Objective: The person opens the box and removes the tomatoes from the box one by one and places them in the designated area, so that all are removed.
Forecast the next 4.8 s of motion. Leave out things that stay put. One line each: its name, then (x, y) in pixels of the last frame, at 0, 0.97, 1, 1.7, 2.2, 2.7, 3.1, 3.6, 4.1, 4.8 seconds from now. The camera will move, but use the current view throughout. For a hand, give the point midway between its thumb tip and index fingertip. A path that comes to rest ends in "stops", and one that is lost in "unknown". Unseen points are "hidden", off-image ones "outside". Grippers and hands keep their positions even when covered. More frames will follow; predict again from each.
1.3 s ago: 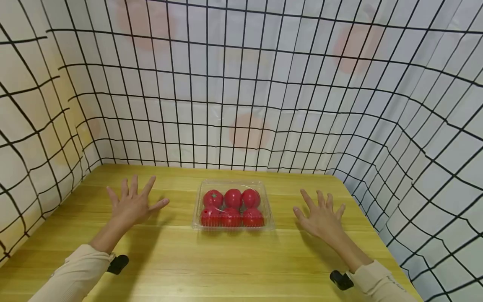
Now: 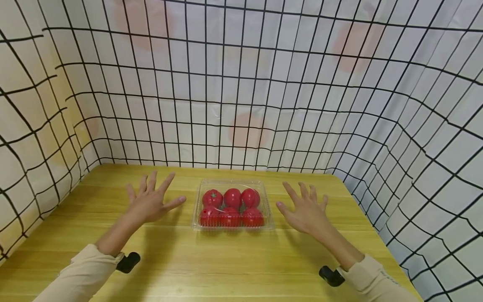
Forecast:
left hand: (184, 185) (198, 184) (198, 184) (195, 190) (195, 193) (196, 200) stops
right hand: (284, 191) (241, 195) (240, 195) (216, 204) (203, 209) (202, 212) stops

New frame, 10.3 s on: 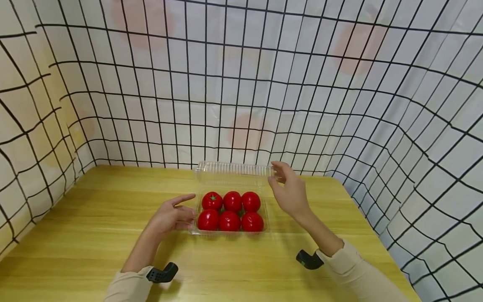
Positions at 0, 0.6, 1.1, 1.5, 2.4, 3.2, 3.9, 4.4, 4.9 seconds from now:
right hand: (273, 169) (271, 157) (267, 163) (266, 174) (265, 181) (265, 186) (267, 186) (262, 180) (242, 185)

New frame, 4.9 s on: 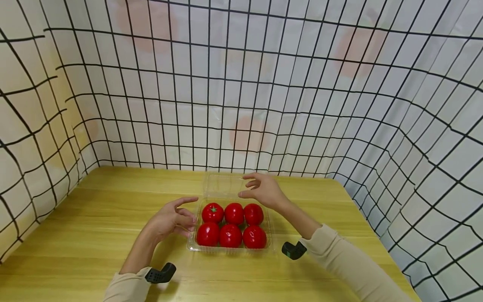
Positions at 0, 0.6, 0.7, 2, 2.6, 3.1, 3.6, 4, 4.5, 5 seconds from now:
right hand: (244, 186) (225, 200) (223, 201) (214, 204) stops

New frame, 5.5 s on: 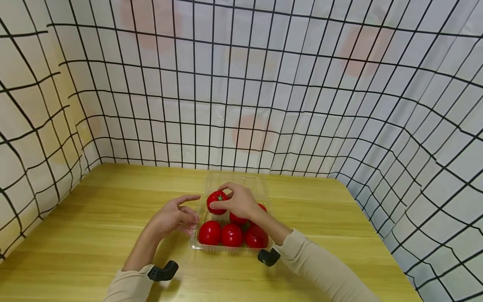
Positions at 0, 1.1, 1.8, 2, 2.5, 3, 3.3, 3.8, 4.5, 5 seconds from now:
red tomato with green stem: (217, 202) (240, 191) (249, 191) (251, 190) (263, 189) (273, 190) (281, 191) (289, 194) (293, 198) (294, 197)
right hand: (218, 198) (239, 186) (247, 186) (249, 186) (262, 185) (272, 187) (279, 187) (290, 192) (294, 194) (296, 194)

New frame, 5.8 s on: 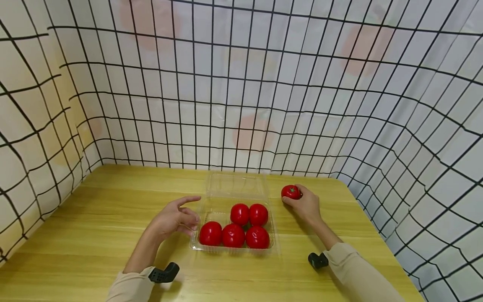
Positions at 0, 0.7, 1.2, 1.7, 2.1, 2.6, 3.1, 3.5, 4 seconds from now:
right hand: (292, 191) (292, 191) (293, 190) (293, 184) (272, 183) (252, 196) (244, 205) (245, 211) (246, 213)

